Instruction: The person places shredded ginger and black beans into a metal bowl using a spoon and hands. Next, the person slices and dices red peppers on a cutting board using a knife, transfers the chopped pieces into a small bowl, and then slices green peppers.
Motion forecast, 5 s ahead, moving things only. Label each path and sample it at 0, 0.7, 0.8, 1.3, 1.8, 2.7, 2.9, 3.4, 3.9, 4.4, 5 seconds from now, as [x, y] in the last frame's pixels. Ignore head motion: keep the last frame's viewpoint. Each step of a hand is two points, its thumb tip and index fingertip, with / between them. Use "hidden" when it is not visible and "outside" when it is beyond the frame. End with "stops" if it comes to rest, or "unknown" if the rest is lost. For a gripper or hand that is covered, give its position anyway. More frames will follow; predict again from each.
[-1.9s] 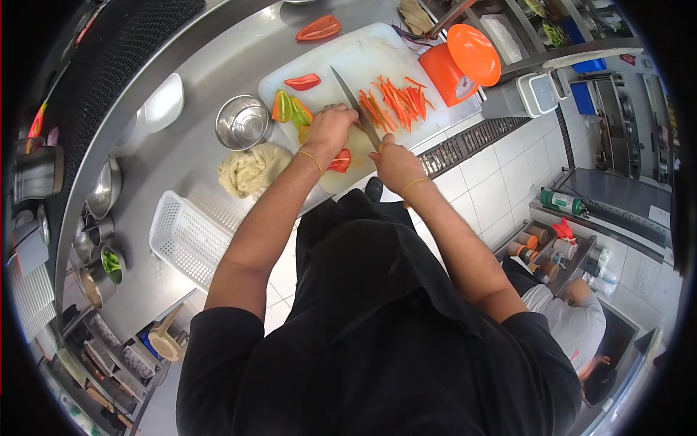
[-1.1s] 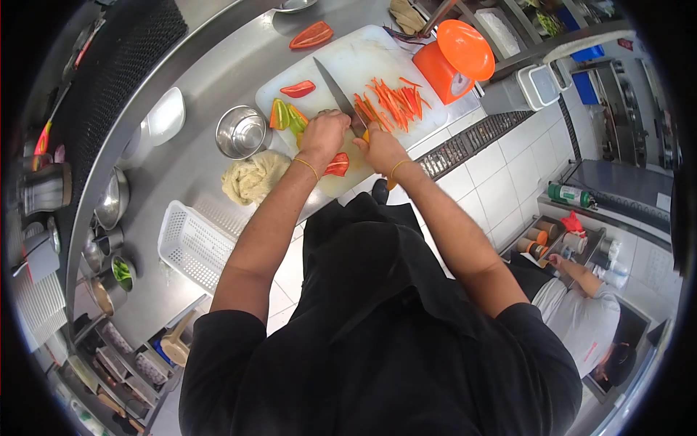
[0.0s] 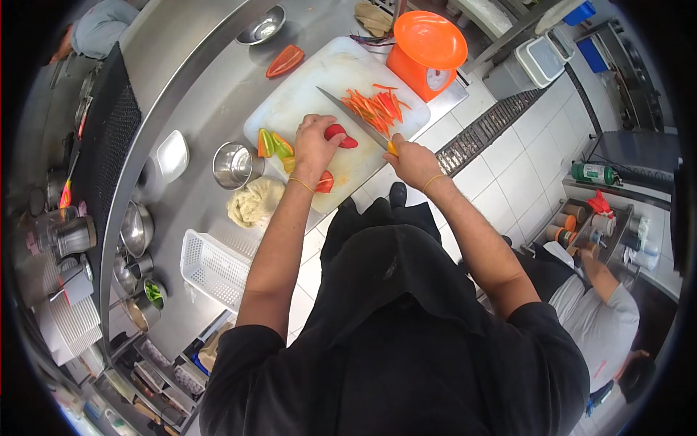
yellow-handled chef's knife: [360, 121] [345, 125] [343, 125] [330, 117] [336, 125] [337, 132] [323, 122] [319, 124] [321, 130] [320, 130] [336, 147]
left hand: [341, 137]/[331, 120] [341, 136]/[334, 125] [340, 136]/[333, 125] [340, 139]/[331, 131] [338, 138]/[333, 130] [336, 141]/[330, 133] [334, 143]/[329, 136] [329, 141]/[324, 135] [326, 144]/[322, 139] [323, 143]/[322, 140] [288, 89]/[278, 77]
right hand: [386, 157]/[398, 147] [379, 157]/[389, 148] [377, 159]/[387, 148] [361, 149]/[370, 139] [367, 153]/[378, 144] [366, 162]/[378, 150] [352, 153]/[363, 143] [345, 154]/[358, 145] [348, 161]/[361, 150] [345, 166]/[358, 156] [363, 178]/[379, 170]

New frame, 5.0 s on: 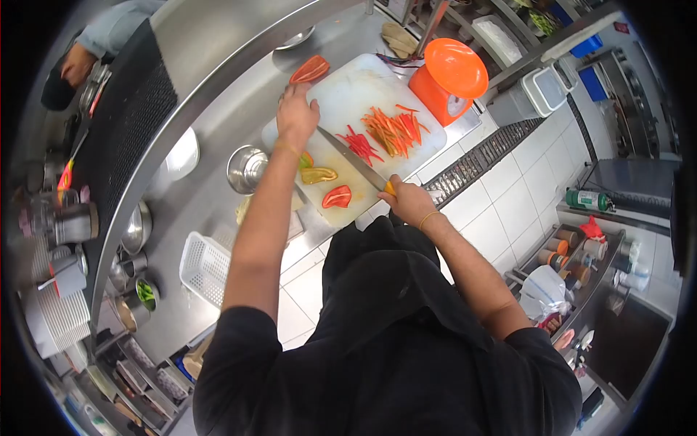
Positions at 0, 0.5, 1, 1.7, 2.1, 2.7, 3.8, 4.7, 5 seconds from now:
yellow-handled chef's knife: [357, 162] [387, 147] [387, 145] [373, 151] [363, 145] [353, 138] [350, 144] [342, 139] [344, 147]
large orange-red pepper piece: [310, 71] [310, 62] [355, 144] [359, 154] [357, 155] [354, 155] [350, 156] [345, 153] [343, 150]
left hand: [315, 99]/[306, 85] [308, 70]/[302, 64] [348, 148]/[334, 128] [354, 151]/[350, 137] [349, 152]/[349, 137] [347, 152]/[345, 138] [343, 158]/[339, 142] [341, 161]/[337, 151] [337, 157]/[335, 150]
right hand: [381, 195]/[396, 189] [404, 185]/[420, 183] [407, 181]/[421, 177] [397, 187]/[409, 181] [386, 178]/[398, 169] [374, 171]/[387, 162] [371, 180]/[386, 168] [362, 181]/[378, 172] [364, 191]/[381, 182]

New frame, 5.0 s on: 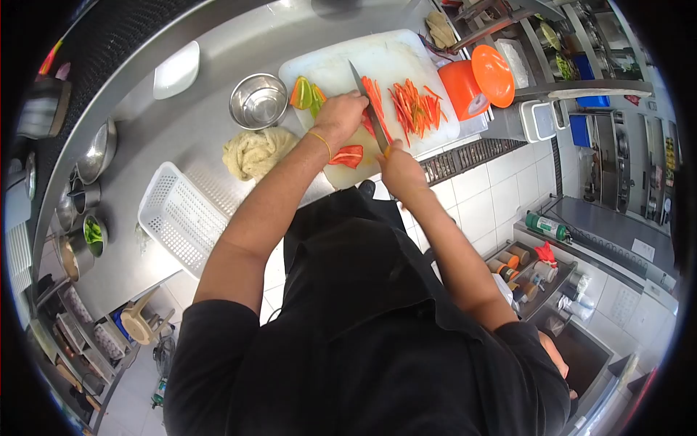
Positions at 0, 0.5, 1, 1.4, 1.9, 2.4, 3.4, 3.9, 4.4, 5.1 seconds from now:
yellow-handled chef's knife: [370, 108] [362, 97] [366, 102] [364, 105] [362, 113] [400, 112] [394, 110] [387, 96] [382, 105] [376, 98]
short red pepper piece: [347, 156] [347, 156] [347, 156] [347, 156] [354, 155] [382, 111] [379, 121] stops
left hand: [359, 115]/[359, 108] [357, 116]/[355, 108] [354, 108]/[352, 107] [352, 112]/[351, 113] [357, 161]/[357, 144] [393, 120]/[383, 133] [380, 120]/[377, 109] [376, 119]/[378, 107] [373, 118]/[372, 110] [367, 116]/[368, 111]
right hand: [379, 157]/[396, 152] [373, 142]/[388, 137] [377, 145]/[393, 137] [374, 148]/[391, 141] [373, 156]/[388, 150] [411, 154]/[423, 149] [404, 152]/[414, 148] [397, 139]/[408, 136] [388, 147]/[401, 143] [383, 141]/[397, 138]

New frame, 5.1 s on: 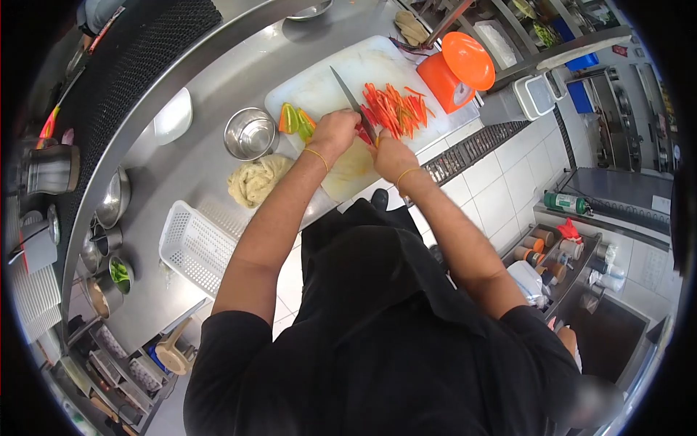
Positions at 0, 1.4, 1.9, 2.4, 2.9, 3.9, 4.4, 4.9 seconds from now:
yellow-handled chef's knife: [357, 109] [363, 104] [429, 109] [411, 103] [384, 92] [442, 120] [423, 105] [414, 82]
bunch of red pepper strips: [395, 110] [395, 110] [395, 110] [391, 105] [364, 101] [377, 104] stops
left hand: [353, 128]/[353, 124] [354, 124]/[354, 121] [392, 115]/[382, 91] [408, 106]/[393, 90] [386, 84]/[354, 92] [404, 112]/[398, 84] [405, 110]/[392, 79] [404, 96]/[398, 87]
right hand: [372, 149]/[385, 143] [375, 145]/[388, 144] [437, 142]/[445, 137] [442, 145]/[439, 137] [427, 100]/[422, 94] [454, 160]/[461, 158] [437, 146]/[445, 142] [430, 117]/[439, 115]

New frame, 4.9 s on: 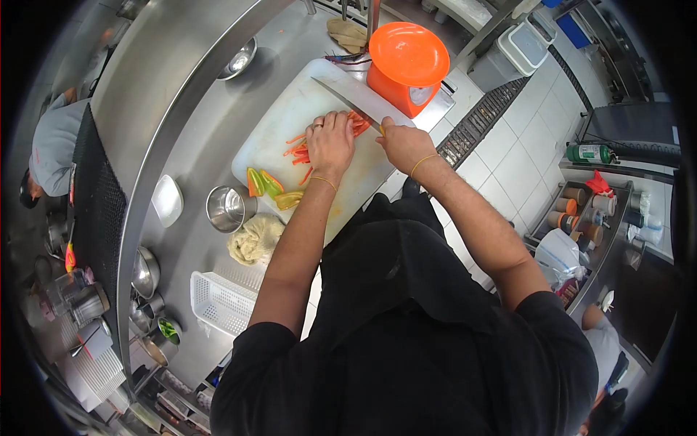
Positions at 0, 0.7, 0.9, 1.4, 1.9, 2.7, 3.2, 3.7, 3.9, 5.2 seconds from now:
yellow-handled chef's knife: [353, 107] [348, 109] [355, 113] [356, 120] [350, 120] [350, 110] [353, 116] [359, 141] [350, 134] [338, 125]
bunch of red pepper strips: [329, 137] [327, 139] [328, 139] [328, 138] [330, 135] [345, 132] [336, 135] [331, 132] [333, 130] [337, 131]
left hand: [351, 123]/[343, 115] [348, 124]/[345, 116] [346, 125]/[344, 119] [344, 127]/[342, 120] [343, 127]/[340, 122] [339, 127]/[330, 125] [335, 127]/[329, 128] [335, 129]/[333, 123] [336, 128]/[335, 122] [329, 130]/[325, 124]
right hand: [381, 140]/[394, 133] [377, 151]/[389, 144] [379, 147]/[391, 139] [383, 161]/[397, 154] [377, 161]/[389, 154] [367, 150]/[371, 145] [371, 151]/[382, 141] [387, 189]/[401, 183] [373, 177]/[384, 173] [367, 165]/[379, 156]

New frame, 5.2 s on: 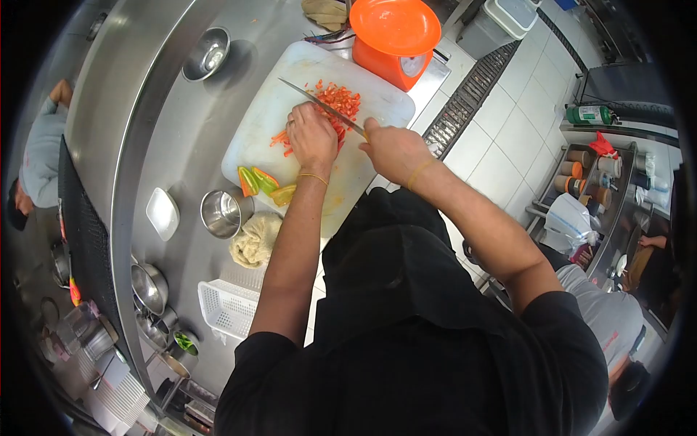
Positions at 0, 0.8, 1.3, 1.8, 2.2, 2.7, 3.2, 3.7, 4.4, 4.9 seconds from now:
yellow-handled chef's knife: [327, 108] [331, 122] [322, 118] [338, 139] [313, 116] [326, 135] [326, 144] [304, 124] [301, 129] [320, 153]
left hand: [318, 114]/[313, 109] [308, 117]/[306, 114] [311, 119]/[309, 114] [309, 121]/[306, 118] [308, 121]/[304, 119] [305, 123]/[303, 120] [298, 126]/[296, 125] [300, 128]/[299, 126] [298, 133]/[296, 130] [295, 138]/[293, 135]
right hand: [364, 147]/[377, 136] [371, 163]/[386, 153] [356, 159]/[368, 153] [375, 184]/[389, 175] [346, 151]/[359, 140] [359, 178]/[371, 171] [365, 187]/[378, 175] [336, 157]/[347, 148] [331, 164]/[342, 153] [359, 197]/[372, 183]

